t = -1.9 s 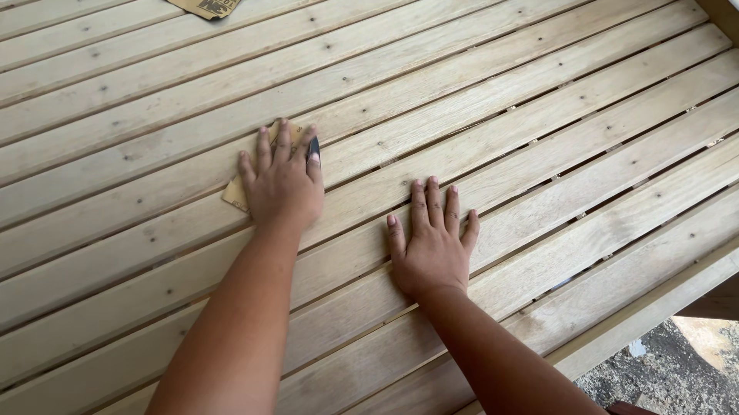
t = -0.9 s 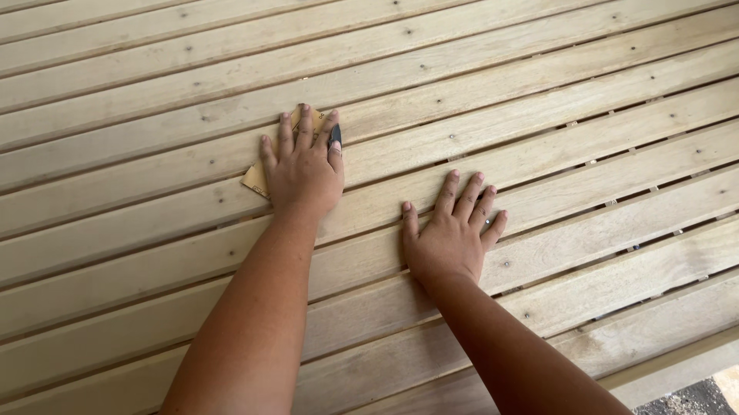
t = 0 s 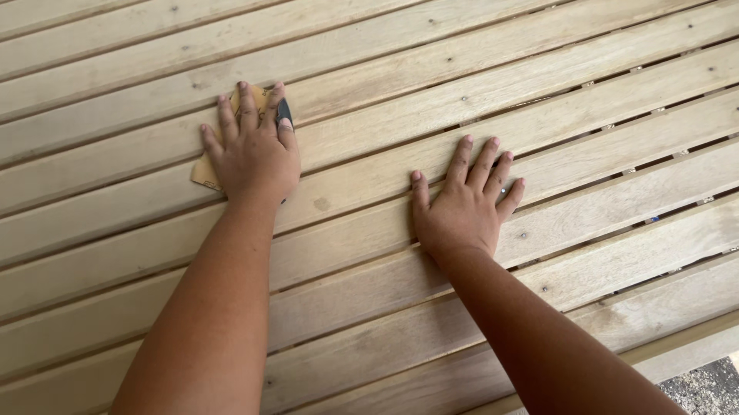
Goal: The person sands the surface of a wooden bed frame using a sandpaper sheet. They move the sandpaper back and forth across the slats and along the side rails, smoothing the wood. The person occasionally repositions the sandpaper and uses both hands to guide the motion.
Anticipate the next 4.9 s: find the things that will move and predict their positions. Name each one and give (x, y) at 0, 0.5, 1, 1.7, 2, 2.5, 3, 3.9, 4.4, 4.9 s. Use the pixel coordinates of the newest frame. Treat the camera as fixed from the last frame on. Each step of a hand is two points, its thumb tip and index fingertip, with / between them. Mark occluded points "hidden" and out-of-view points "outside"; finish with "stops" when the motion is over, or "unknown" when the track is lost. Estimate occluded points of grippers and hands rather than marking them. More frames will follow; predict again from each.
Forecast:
tan sandpaper sheet with a dark folded corner: (242, 144) (249, 322) (235, 173) (413, 161) (421, 170) (375, 188) (297, 155) (308, 151) (187, 90) (246, 125)
left hand: (289, 126)/(279, 89) (302, 314)/(296, 267) (284, 155)/(276, 113) (459, 169)/(472, 134) (476, 179)/(487, 138) (425, 191)/(441, 152) (343, 166)/(356, 129) (350, 163)/(364, 133) (224, 67)/(208, 37) (293, 131)/(307, 100)
right hand: (418, 173)/(474, 137) (414, 173)/(467, 138) (419, 171)/(468, 136) (505, 182)/(524, 150) (505, 182)/(530, 145) (468, 141)/(502, 111) (476, 142)/(510, 109) (478, 143)/(511, 111) (480, 149)/(517, 116) (474, 146)/(509, 114)

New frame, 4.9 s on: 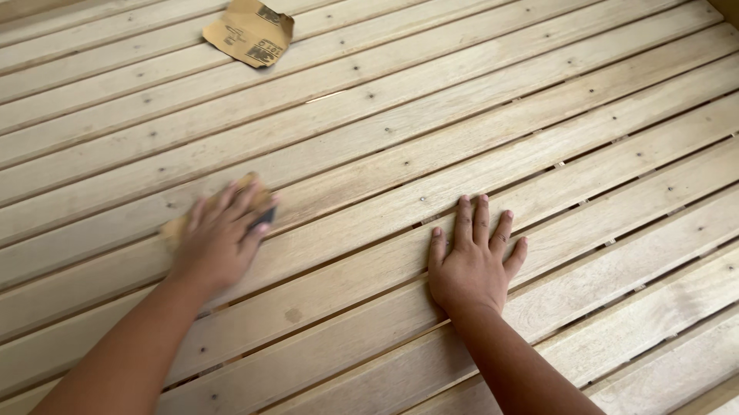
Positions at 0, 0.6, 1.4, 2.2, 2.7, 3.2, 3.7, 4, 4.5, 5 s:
tan sandpaper sheet with a dark folded corner: (219, 224) (192, 242) (332, 272) (354, 246) (280, 222) (370, 167) (194, 242) (338, 179) (323, 271) (357, 223)
left hand: (266, 224)/(279, 193) (240, 237)/(250, 206) (380, 270)/(385, 230) (400, 254)/(398, 220) (323, 221)/(326, 193) (414, 169)/(421, 146) (247, 224)/(251, 192) (381, 178)/(384, 152) (377, 272)/(386, 236) (480, 267)/(504, 232)
right hand: (438, 229)/(467, 195) (437, 229)/(467, 195) (439, 229)/(469, 193) (443, 231)/(473, 198) (442, 228)/(472, 192) (442, 230)/(472, 194) (443, 227)/(471, 195) (443, 229)/(472, 193) (427, 226)/(445, 190) (430, 271)/(442, 236)

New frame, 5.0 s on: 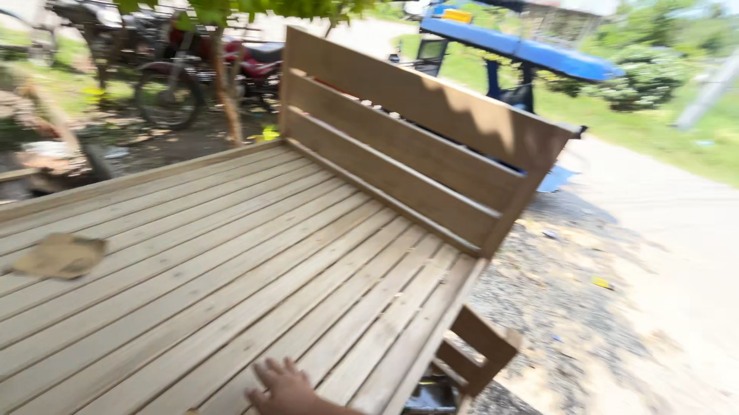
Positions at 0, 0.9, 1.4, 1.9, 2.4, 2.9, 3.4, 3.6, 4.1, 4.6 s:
tan sandpaper sheet with a dark folded corner: (174, 372) (213, 312) outside (187, 310) outside (126, 347) (94, 358) outside (160, 309) outside
left hand: (276, 363)/(280, 330) (250, 295)/(242, 279) outside/(301, 401) (226, 291)/(220, 275) outside (173, 329)/(173, 310) (144, 338)/(143, 319) outside (200, 302)/(185, 284) outside
right hand: (250, 394)/(257, 364) (302, 322)/(295, 297) (292, 326)/(290, 299) (292, 333)/(295, 300) (281, 318)/(289, 289) (235, 342)/(240, 309) (239, 342)/(247, 308) (238, 343)/(246, 309) (230, 347)/(241, 313) (226, 348)/(237, 314)

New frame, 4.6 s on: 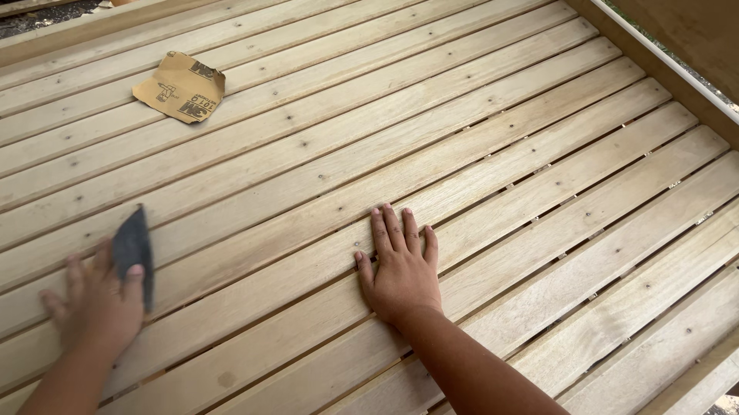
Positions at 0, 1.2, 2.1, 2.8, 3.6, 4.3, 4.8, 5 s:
tan sandpaper sheet with a dark folded corner: (121, 271) outside (631, 276) (645, 272) outside (642, 268) (543, 339) (417, 399)
left hand: (143, 264)/(115, 235) outside (654, 321)/(696, 295) (681, 303)/(708, 286) outside (689, 299)/(700, 259) (569, 376)/(592, 334) outside/(467, 390)
right hand: (358, 252)/(375, 208) (527, 335)/(532, 291) outside (737, 285)/(731, 259) (658, 309)/(701, 309) (678, 351)/(697, 336) (683, 335)/(703, 325) (694, 333)/(705, 322)

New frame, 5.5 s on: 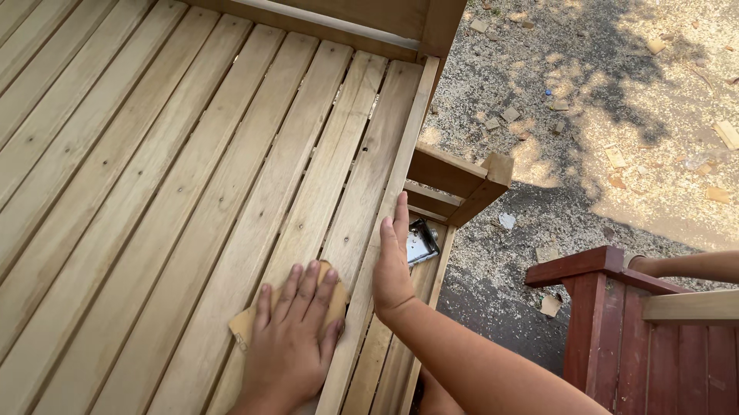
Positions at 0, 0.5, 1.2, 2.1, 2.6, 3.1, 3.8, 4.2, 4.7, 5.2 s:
tan sandpaper sheet with a dark folded corner: (291, 314) (364, 107) outside (369, 106) (225, 367) (241, 345) (331, 122) (238, 359) (270, 325) (384, 130)
left hand: (334, 324)/(325, 276) (404, 107)/(397, 74) outside/(287, 408) (407, 109)/(405, 79) (272, 366)/(266, 322) (280, 353)/(274, 312) (366, 124)/(360, 93) (285, 354)/(276, 310) (133, 329)/(86, 313) (144, 346)/(102, 327)
right hand: (388, 220)/(400, 194) (418, 226)/(396, 217) (363, 171)/(380, 135) (385, 191)/(405, 157) (359, 168)/(379, 140) (368, 164)/(386, 140) (366, 182)/(382, 153) (353, 171)/(373, 140) (220, 349)/(233, 293) (351, 130)/(361, 97)

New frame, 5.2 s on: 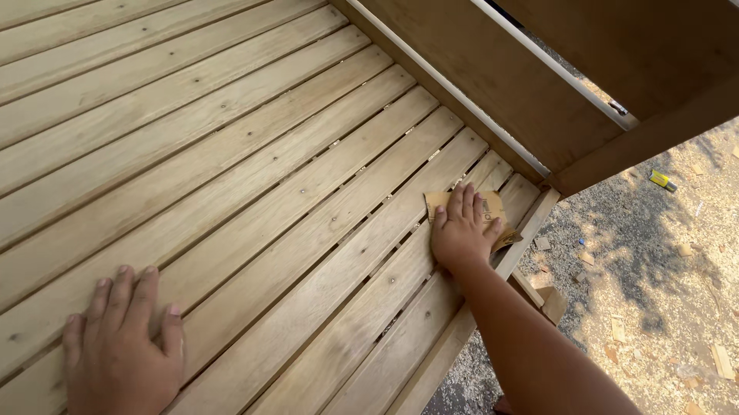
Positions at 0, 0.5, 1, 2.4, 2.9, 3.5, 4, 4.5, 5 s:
tan sandpaper sheet with a dark folded corner: (470, 221) (399, 263) (443, 240) (422, 196) (349, 243) (224, 361) (186, 351) (292, 236) (195, 329)
left hand: (174, 311)/(147, 273) (259, 267)/(227, 227) (342, 250)/(322, 210) (300, 245)/(292, 222) (236, 247)/(225, 218) outside (53, 408)/(11, 398) outside outside
right hand: (443, 207)/(462, 183) (373, 264)/(384, 225) (411, 237)/(429, 207) (389, 205)/(394, 172) (319, 276)/(315, 231) (193, 411)/(172, 343) (142, 401)/(111, 344) (271, 245)/(269, 203) (187, 358)/(155, 322)

